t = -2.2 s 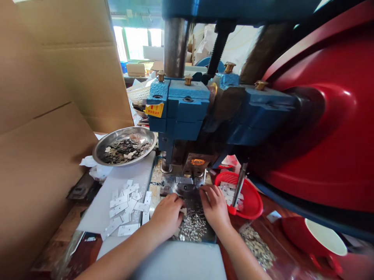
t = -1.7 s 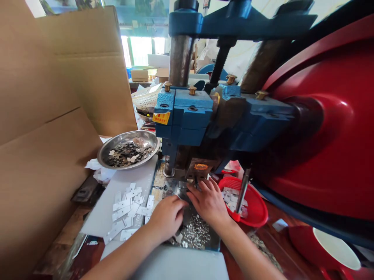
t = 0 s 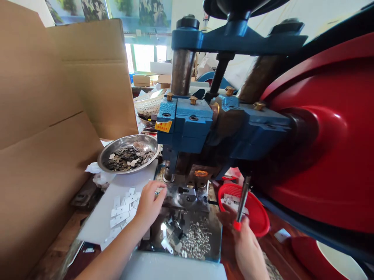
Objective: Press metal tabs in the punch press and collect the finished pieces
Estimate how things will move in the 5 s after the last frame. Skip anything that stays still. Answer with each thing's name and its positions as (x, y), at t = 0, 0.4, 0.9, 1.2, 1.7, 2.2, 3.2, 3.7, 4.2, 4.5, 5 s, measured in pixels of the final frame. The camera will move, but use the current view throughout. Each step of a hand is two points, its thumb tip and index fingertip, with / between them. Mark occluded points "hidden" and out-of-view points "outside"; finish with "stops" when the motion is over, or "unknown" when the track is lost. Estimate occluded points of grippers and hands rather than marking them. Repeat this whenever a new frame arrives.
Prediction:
white rectangular plate: (187, 191) (187, 191) (208, 187) (231, 206) hidden hidden hidden hidden hidden hidden hidden
white rectangular plate: hidden hidden hidden hidden (146, 215) (154, 211) (183, 187) (186, 185) (186, 191) stops
small metal tab: (185, 190) (185, 190) (206, 186) hidden hidden hidden hidden hidden hidden hidden hidden
left hand: (164, 189)/(166, 187) (151, 195)/(154, 192) (148, 214)/(151, 201) (148, 210)/(149, 206) (144, 218)/(145, 212) (155, 208)/(158, 198) (183, 189)/(184, 184) (184, 188)/(190, 182) (174, 192)/(178, 190) (170, 216)/(173, 213) (169, 222)/(168, 217)
right hand: (234, 216)/(223, 208) (235, 216)/(218, 206) (207, 190)/(209, 194) (222, 214)/(224, 210) (199, 219)/(197, 221) (189, 195)/(187, 191) (193, 190)/(192, 188) (192, 189)/(190, 185) (200, 195)/(199, 191) (209, 206)/(206, 205) (199, 209)/(196, 204)

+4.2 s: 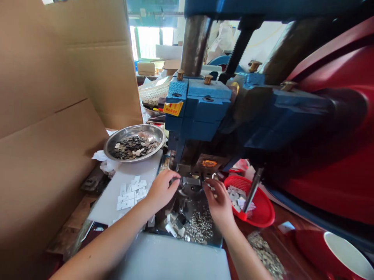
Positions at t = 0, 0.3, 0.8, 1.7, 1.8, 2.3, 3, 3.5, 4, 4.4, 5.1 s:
white rectangular plate: (191, 181) (191, 181) (191, 181) (191, 181) (191, 181) (191, 181) (191, 181) (191, 181) (191, 181) (191, 181) (240, 192)
small metal tab: hidden hidden hidden (178, 197) (179, 197) (183, 183) (191, 178) (192, 178) (189, 181) (189, 181) (240, 190)
left hand: (179, 182)/(183, 180) (175, 204)/(177, 201) (173, 209)/(173, 205) (177, 201)/(179, 190) (177, 200)/(180, 191) (180, 185)/(180, 182) (188, 177)/(188, 176) (188, 178)/(189, 177) (174, 174)/(175, 169) (137, 188)/(139, 186) (142, 191)/(143, 189)
right hand: (206, 186)/(204, 182) (215, 197)/(211, 196) (204, 199)/(200, 194) (207, 190)/(206, 189) (205, 187)/(204, 186) (193, 186)/(191, 181) stops

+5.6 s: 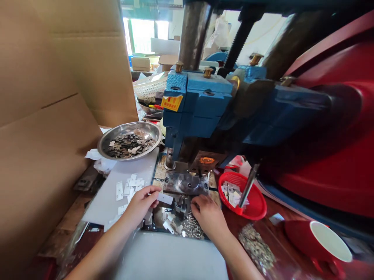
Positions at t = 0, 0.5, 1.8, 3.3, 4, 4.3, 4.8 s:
white rectangular plate: (165, 198) (173, 192) (187, 178) stops
small metal tab: hidden hidden hidden hidden hidden (181, 194) (184, 180)
left hand: (161, 192)/(162, 190) (167, 188)/(168, 185) (185, 176)/(183, 175) (184, 208)/(184, 201) (186, 209)/(191, 204) (180, 196)/(184, 188) (179, 180)/(181, 177)
right hand: (196, 203)/(194, 207) (192, 179)/(191, 178) (195, 178)/(194, 177) (211, 193)/(207, 191) (208, 195)/(204, 195) (195, 177)/(193, 178) (192, 189)/(191, 180)

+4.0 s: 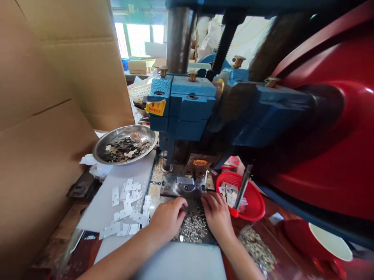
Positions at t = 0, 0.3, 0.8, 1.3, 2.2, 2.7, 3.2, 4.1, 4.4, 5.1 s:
white rectangular plate: (185, 180) (185, 180) (185, 180) (185, 180) (185, 180) (185, 180) (218, 180) hidden hidden hidden
white rectangular plate: hidden hidden hidden hidden hidden hidden (146, 183) (169, 200) (172, 200) (185, 177)
small metal tab: hidden (177, 197) (180, 182) (185, 177) (183, 179) (183, 179) (217, 179) hidden hidden hidden
left hand: (182, 211)/(187, 206) (175, 199)/(180, 190) (174, 183)/(176, 180) (180, 177)/(182, 176) (166, 177)/(168, 172) (138, 189)/(139, 182) (146, 185)/(149, 181) (164, 199)/(165, 194) (165, 197)/(167, 192) (181, 177)/(183, 172)
right hand: (204, 197)/(200, 196) (190, 178)/(189, 180) (187, 191)/(187, 181) (189, 188)/(187, 180) (222, 196)/(213, 189) (225, 196)/(215, 185) (223, 184)/(220, 185) (195, 197)/(193, 199) (189, 180)/(187, 182) (190, 178)/(190, 176)

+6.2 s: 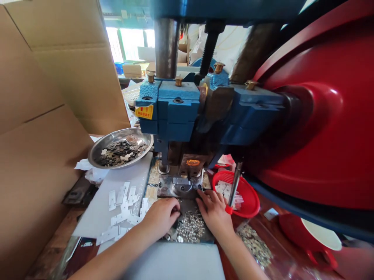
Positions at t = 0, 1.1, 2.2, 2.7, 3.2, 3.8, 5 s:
left hand: (177, 212)/(180, 210) (175, 179)/(177, 179) (176, 177)/(179, 175) (178, 177)/(182, 174) (150, 185)/(153, 183) (141, 203)/(142, 194) (144, 202)/(150, 194)
right hand: (200, 198)/(198, 191) (186, 189)/(184, 179) (183, 189)/(183, 180) (184, 187)/(182, 181) (230, 208)/(221, 198) (188, 178)/(190, 179) (187, 190)/(185, 192)

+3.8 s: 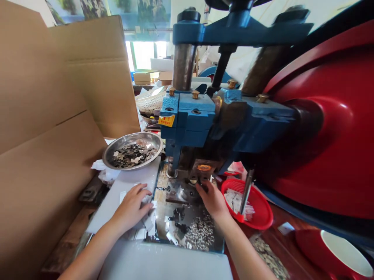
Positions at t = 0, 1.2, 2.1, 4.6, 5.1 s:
white rectangular plate: hidden (157, 210) (170, 207) hidden hidden
left hand: (150, 205)/(151, 196) (154, 204)/(159, 197) (167, 205)/(166, 197) unknown
right hand: (197, 183)/(198, 185) (196, 194)/(194, 196) (244, 217)/(237, 215) (239, 196)/(234, 195) (241, 209)/(236, 208)

